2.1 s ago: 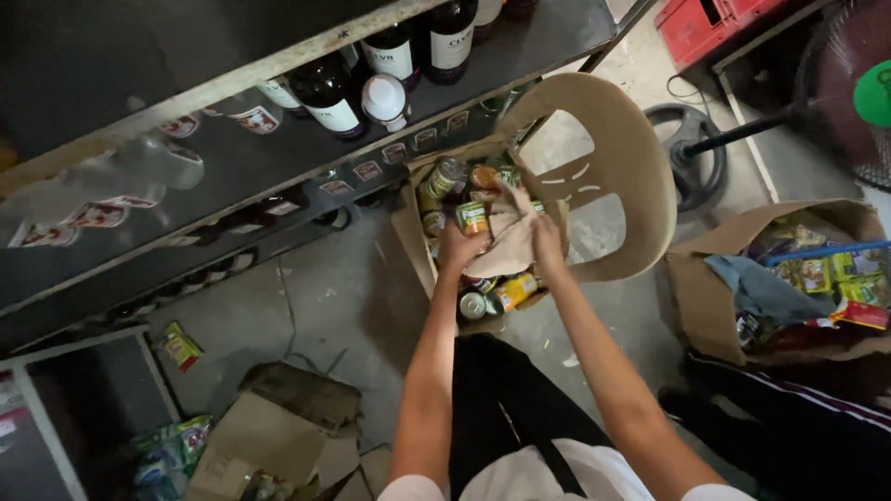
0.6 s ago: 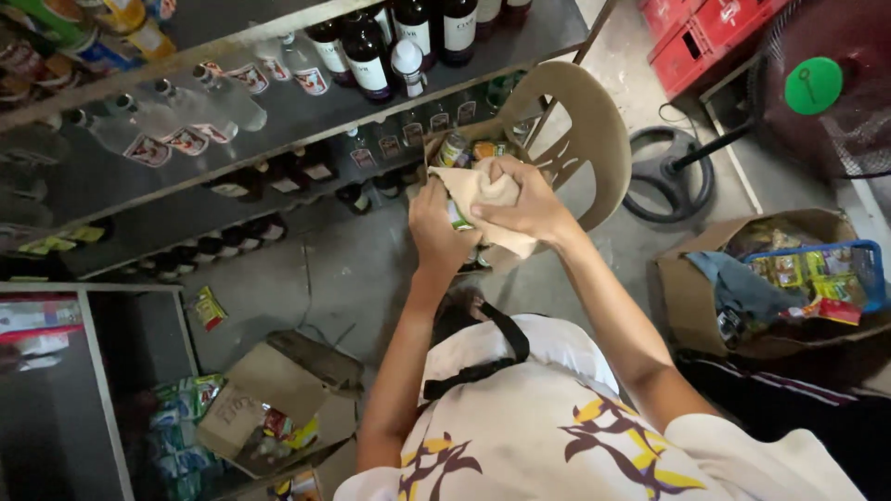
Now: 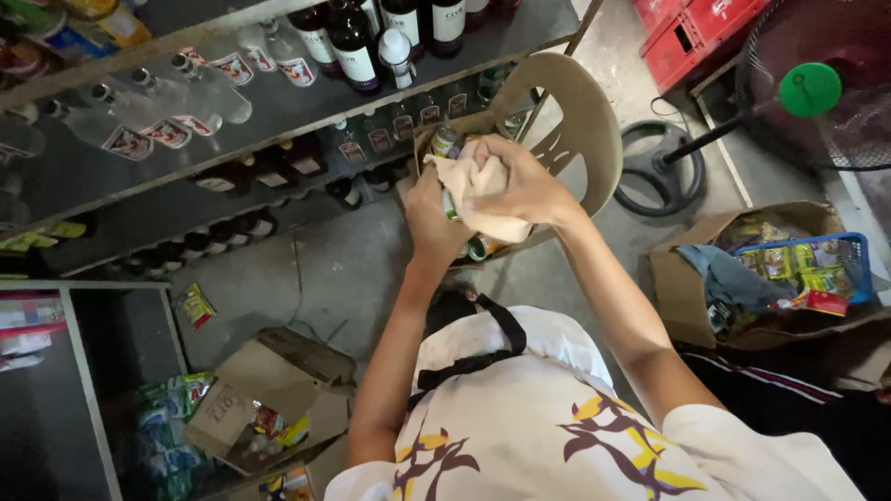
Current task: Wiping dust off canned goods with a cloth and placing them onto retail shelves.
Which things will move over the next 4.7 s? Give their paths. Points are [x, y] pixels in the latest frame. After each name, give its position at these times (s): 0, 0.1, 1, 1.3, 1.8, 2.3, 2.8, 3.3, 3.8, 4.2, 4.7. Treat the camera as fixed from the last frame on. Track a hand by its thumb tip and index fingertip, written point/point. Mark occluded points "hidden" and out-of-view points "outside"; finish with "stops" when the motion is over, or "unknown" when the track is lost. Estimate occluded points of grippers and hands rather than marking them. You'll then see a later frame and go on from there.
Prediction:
beige cloth: [477, 192] [480, 191] [485, 196] [507, 169] [457, 185] [446, 192] [466, 200] [411, 175] [426, 154] [452, 151] [455, 124]
green Fresca can: [450, 205] [455, 205] [455, 202] [444, 187] [426, 156] [416, 168] [407, 179] hidden hidden hidden [461, 180]
left hand: [483, 204]/[458, 170] [478, 204]/[445, 160] [479, 212]/[454, 177] [476, 189]/[437, 159] [407, 149]/[443, 142] [460, 189]/[439, 159] [397, 167]/[435, 159] [417, 163]/[420, 145] [425, 170]/[422, 154] [451, 172]/[436, 145] [437, 157]/[461, 161]
right hand: [471, 202]/[485, 172] [468, 191]/[488, 169] [468, 174]/[486, 169] [514, 149]/[519, 133] [445, 182]/[474, 156] [448, 204]/[474, 171] [468, 205]/[479, 162] [455, 176]/[445, 151] [436, 177]/[451, 125] [474, 149]/[468, 132] [482, 126]/[471, 110]

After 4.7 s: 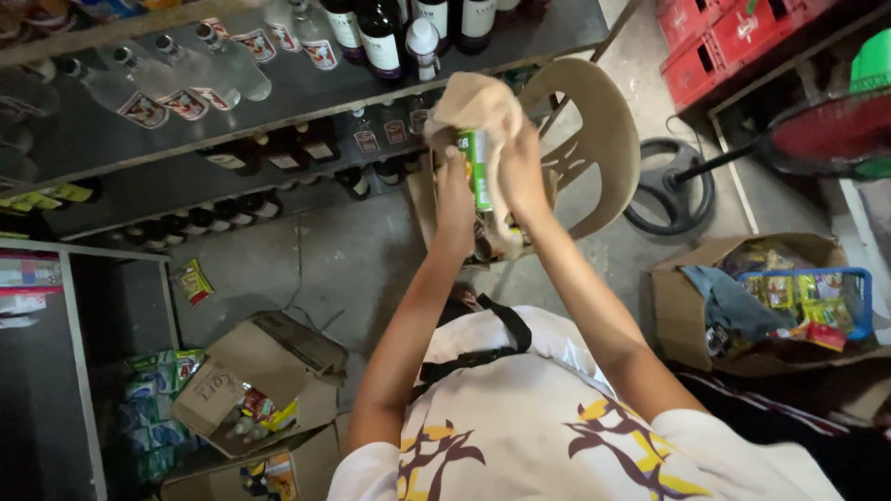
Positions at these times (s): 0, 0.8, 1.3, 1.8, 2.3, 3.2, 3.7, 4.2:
beige cloth: [477, 111] [464, 138] [472, 138] [466, 141] [498, 115] [497, 131] [496, 115] [490, 143]
green Fresca can: [475, 170] [438, 157] [450, 161] [462, 165] [475, 169] [468, 159] [466, 143] [477, 181]
left hand: [453, 145]/[476, 152] [461, 148]/[467, 135] [467, 151]/[464, 136] [448, 151]/[449, 141] [463, 148]/[480, 151] [468, 144]/[481, 146] [472, 149]/[464, 130] [505, 208]/[476, 151]
right hand: [504, 115]/[494, 99] [485, 140]/[500, 102] [473, 152]/[508, 106] [471, 163]/[496, 111] [503, 123]/[493, 103] [497, 128]/[491, 103] [488, 149]/[500, 110] [495, 165]/[480, 133]

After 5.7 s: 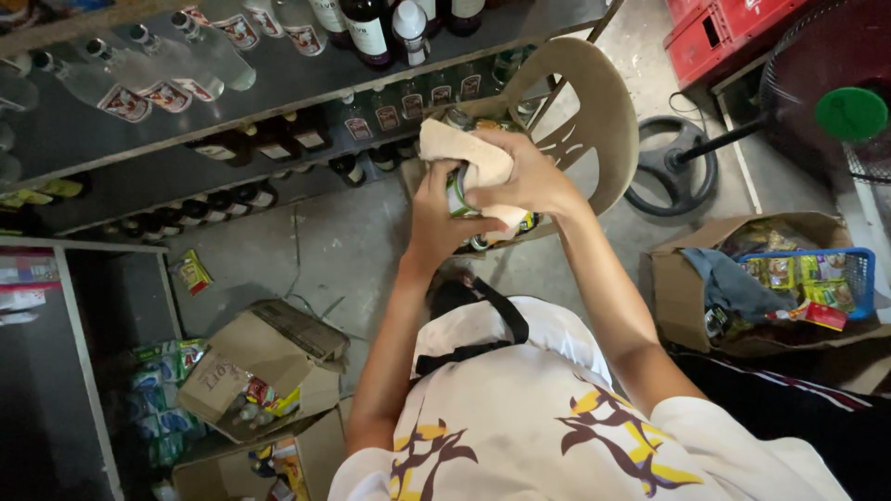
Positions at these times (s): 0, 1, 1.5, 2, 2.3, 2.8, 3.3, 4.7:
beige cloth: [471, 157] [456, 175] [463, 165] [456, 178] [450, 169] [475, 140] [436, 133] [472, 129]
green Fresca can: [459, 192] [434, 145] [428, 146] [421, 168] [432, 173] [455, 184] hidden [469, 171]
left hand: [507, 226]/[463, 160] [422, 140]/[458, 133] [410, 134]/[453, 129] [404, 152]/[445, 141] [429, 144]/[464, 147] [413, 133]/[451, 133] [421, 143]/[431, 126] [451, 149]/[458, 148]
right hand: [469, 199]/[456, 154] [466, 210]/[465, 191] [481, 188]/[469, 171] [482, 194]/[470, 179] [470, 199]/[455, 186] [499, 162]/[491, 134] [458, 173]/[460, 126] [504, 131]/[491, 99]

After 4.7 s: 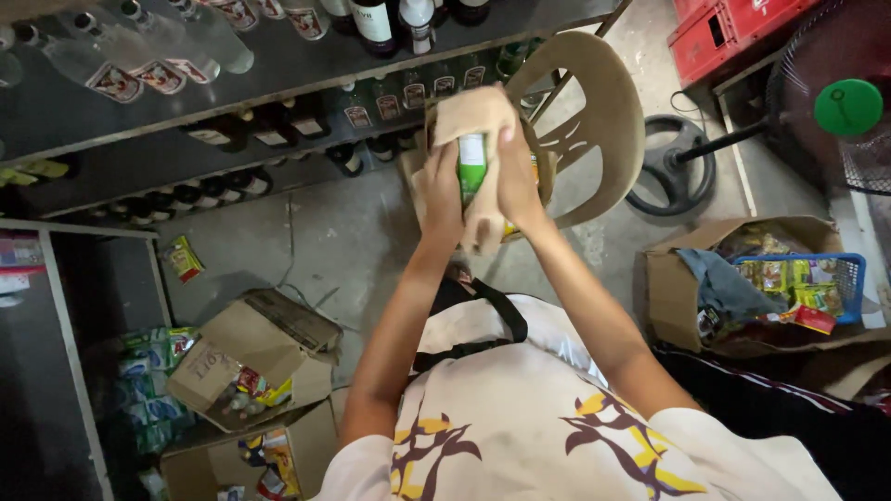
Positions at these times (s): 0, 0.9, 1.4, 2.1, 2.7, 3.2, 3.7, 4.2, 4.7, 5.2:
beige cloth: [476, 122] [468, 151] [502, 141] [499, 120] [490, 148] [506, 52] [496, 58] [505, 69] [528, 55] [529, 56]
green Fresca can: [471, 166] [446, 148] [444, 143] [488, 184] [447, 6] outside outside outside outside hidden
left hand: [454, 142]/[460, 141] [428, 130]/[443, 118] [423, 127]/[466, 118] [482, 151]/[482, 137] [472, 32]/outside outside outside outside outside outside
right hand: [509, 126]/[496, 92] [483, 159]/[475, 134] [494, 187]/[488, 178] [528, 100]/[510, 115] [498, 83]/[485, 32] outside outside outside outside [541, 5]/outside

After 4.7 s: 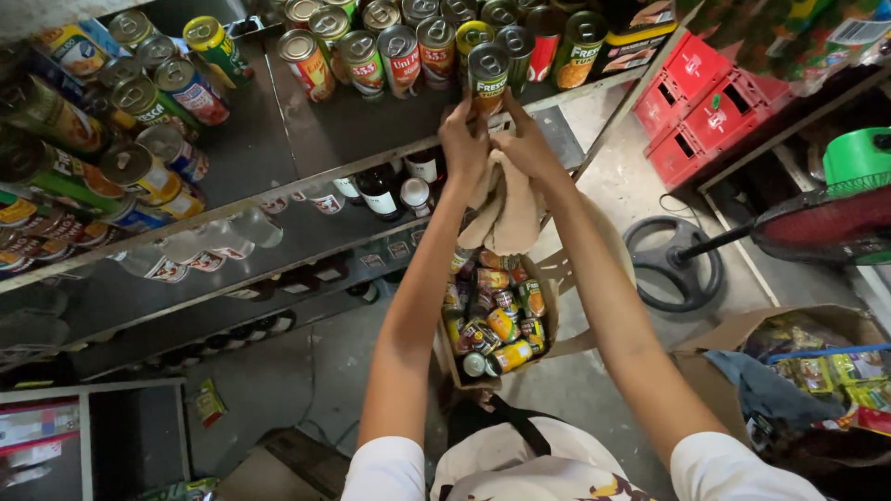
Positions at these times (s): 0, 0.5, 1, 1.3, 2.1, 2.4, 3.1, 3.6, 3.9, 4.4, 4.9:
beige cloth: [504, 209] [505, 209] [514, 286] [504, 301] [464, 298] [472, 298] [470, 287] [479, 266] [457, 271] [463, 298] [464, 338]
green Fresca can: [487, 78] hidden hidden hidden hidden hidden hidden hidden hidden hidden [452, 118]
dark red and yellow can: [480, 337] [480, 337] [483, 328] [475, 317] hidden hidden hidden hidden [440, 281] [443, 308] [430, 315]
left hand: [482, 116]/[478, 97] [473, 156]/[470, 144] [475, 319]/[467, 321] [483, 322]/[463, 307] [482, 293]/[475, 264] [471, 306]/[461, 288] [467, 288]/[448, 259] [476, 287]/[441, 255] [461, 277]/[440, 259] [470, 303]/[453, 285] [460, 307]/[434, 295]
right hand: [493, 139]/[507, 82] [507, 174]/[507, 155] [503, 301]/[514, 272] [483, 340]/[479, 298] [480, 308]/[475, 301] [483, 303]/[481, 292] [478, 289]/[487, 284] [456, 303]/[446, 290] [465, 293]/[451, 273] [462, 307]/[454, 291] [461, 308]/[457, 293]

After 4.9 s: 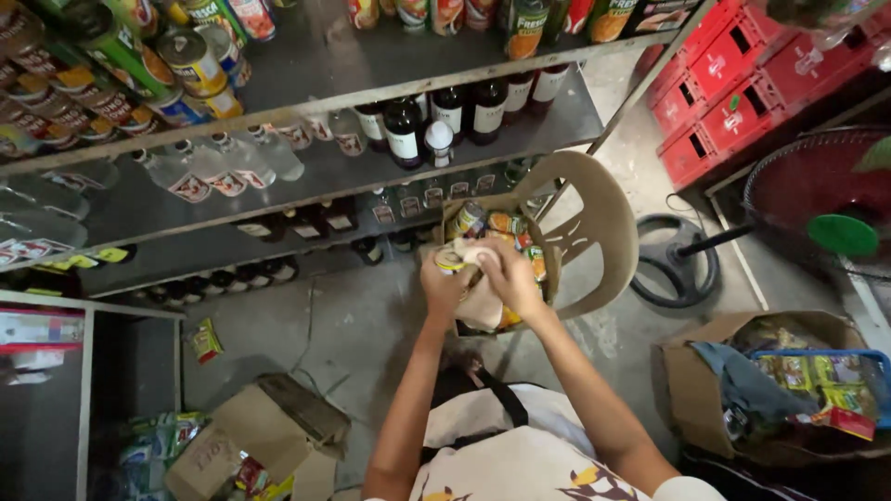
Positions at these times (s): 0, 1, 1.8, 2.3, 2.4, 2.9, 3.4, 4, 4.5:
beige cloth: [480, 289] [472, 255] [479, 258] [486, 256] [487, 254] [516, 251] [482, 248] [458, 240] [447, 211]
dark red and yellow can: [451, 260] hidden hidden [459, 234] [455, 229] [474, 253] [447, 241] [421, 240] [409, 209]
left hand: [476, 265]/[451, 249] [444, 234]/[474, 228] [446, 233]/[460, 229] [433, 229]/[458, 230] [445, 225]/[464, 228] [439, 226]/[461, 222] [424, 231]/[450, 226] [400, 233]/[430, 223] [383, 200]/[417, 192]
right hand: [481, 259]/[479, 244] [481, 266]/[481, 247] [486, 272]/[487, 240] [484, 279]/[491, 238] [486, 269]/[497, 236] [515, 254]/[527, 240] [479, 266]/[492, 231] [453, 255]/[469, 217] [447, 234]/[454, 194]

